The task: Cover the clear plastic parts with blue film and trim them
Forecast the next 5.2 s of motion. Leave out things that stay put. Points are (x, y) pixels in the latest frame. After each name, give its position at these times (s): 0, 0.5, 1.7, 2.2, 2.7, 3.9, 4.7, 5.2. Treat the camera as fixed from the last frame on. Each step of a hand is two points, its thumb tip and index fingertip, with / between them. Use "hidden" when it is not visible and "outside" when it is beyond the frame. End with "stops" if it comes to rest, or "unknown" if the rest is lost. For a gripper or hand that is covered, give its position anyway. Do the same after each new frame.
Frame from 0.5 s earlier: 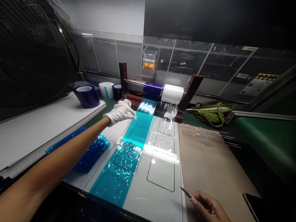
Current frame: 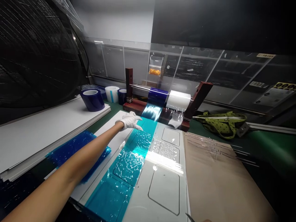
metal trimming knife: (180, 215) (161, 203) (166, 218) (163, 194) (160, 174) (158, 177) (139, 202) (163, 208)
blue film-covered plastic piece: (110, 197) (110, 197) (105, 204) (89, 176) (73, 149) hidden hidden hidden
blue film-covered plastic piece: (127, 165) (127, 165) (127, 165) (127, 165) (127, 165) (128, 167) (110, 185) (69, 147)
left hand: (140, 124)/(139, 118) (108, 175)/(106, 178) outside unknown

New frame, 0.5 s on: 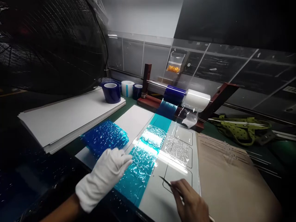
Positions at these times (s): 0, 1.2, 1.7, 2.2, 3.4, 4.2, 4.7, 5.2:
metal trimming knife: (178, 193) (183, 206) (180, 185) (178, 168) (173, 171) (165, 186) (185, 195) (202, 182)
blue film-covered plastic piece: (129, 185) (127, 185) (114, 159) (103, 134) hidden hidden hidden hidden
blue film-covered plastic piece: (141, 160) (141, 160) (141, 160) (141, 160) (145, 158) (135, 169) (103, 132) (99, 133)
left hand: (132, 160)/(128, 163) (108, 197)/(100, 213) unknown
right hand: (174, 186)/(170, 188) (181, 204)/(182, 208) unknown

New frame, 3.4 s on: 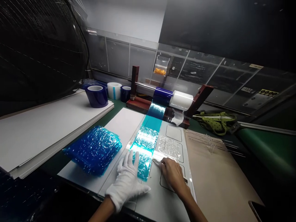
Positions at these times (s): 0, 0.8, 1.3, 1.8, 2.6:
metal trimming knife: (169, 169) (165, 187) (183, 190) (193, 174) (201, 175)
blue film-covered plastic piece: (141, 162) (135, 175) (95, 143) (90, 145) hidden
left hand: (148, 191)/(136, 152) (126, 169)/(117, 151) (88, 132)/(87, 131) (150, 150)/(147, 128) (173, 153)/(177, 146)
right hand: (164, 165)/(161, 167) (148, 182)/(150, 182) (172, 182)/(167, 181) (194, 174)/(192, 175) (200, 172)/(198, 175)

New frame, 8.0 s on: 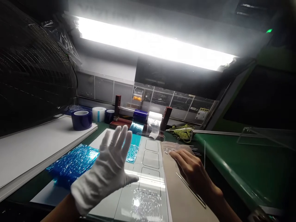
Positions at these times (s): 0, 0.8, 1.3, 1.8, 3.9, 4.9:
metal trimming knife: (191, 190) (191, 190) hidden hidden (183, 180) outside
clear molded plastic part: (170, 151) (150, 171) (149, 177) (147, 193) hidden outside
left hand: (140, 177)/(131, 135) (132, 193)/(131, 148) (124, 201)/(134, 155) (122, 221)/(131, 165) unknown
right hand: (178, 157)/(169, 156) (170, 195)/(167, 149) (166, 206)/(163, 153) (166, 221)/(164, 162) (182, 176)/(183, 173) outside

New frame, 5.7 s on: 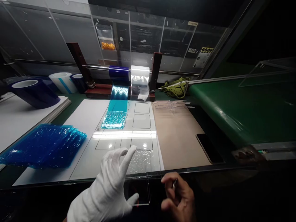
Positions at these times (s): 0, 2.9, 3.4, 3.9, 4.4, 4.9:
metal trimming knife: (175, 184) (174, 139) stops
clear molded plastic part: (138, 182) (140, 164) (140, 164) hidden hidden hidden

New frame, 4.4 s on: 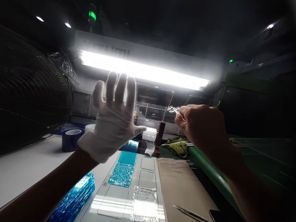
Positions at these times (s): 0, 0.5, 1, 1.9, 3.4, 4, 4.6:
clear molded plastic part: (171, 109) (170, 108) (169, 108) (154, 111) (180, 107) (176, 114) (150, 181)
right hand: (183, 115)/(186, 124) (184, 115)/(188, 124) (183, 116)/(187, 125) (185, 127)/(211, 86) (191, 124)/(233, 99) (186, 128)/(224, 104) (175, 210)/(177, 152)

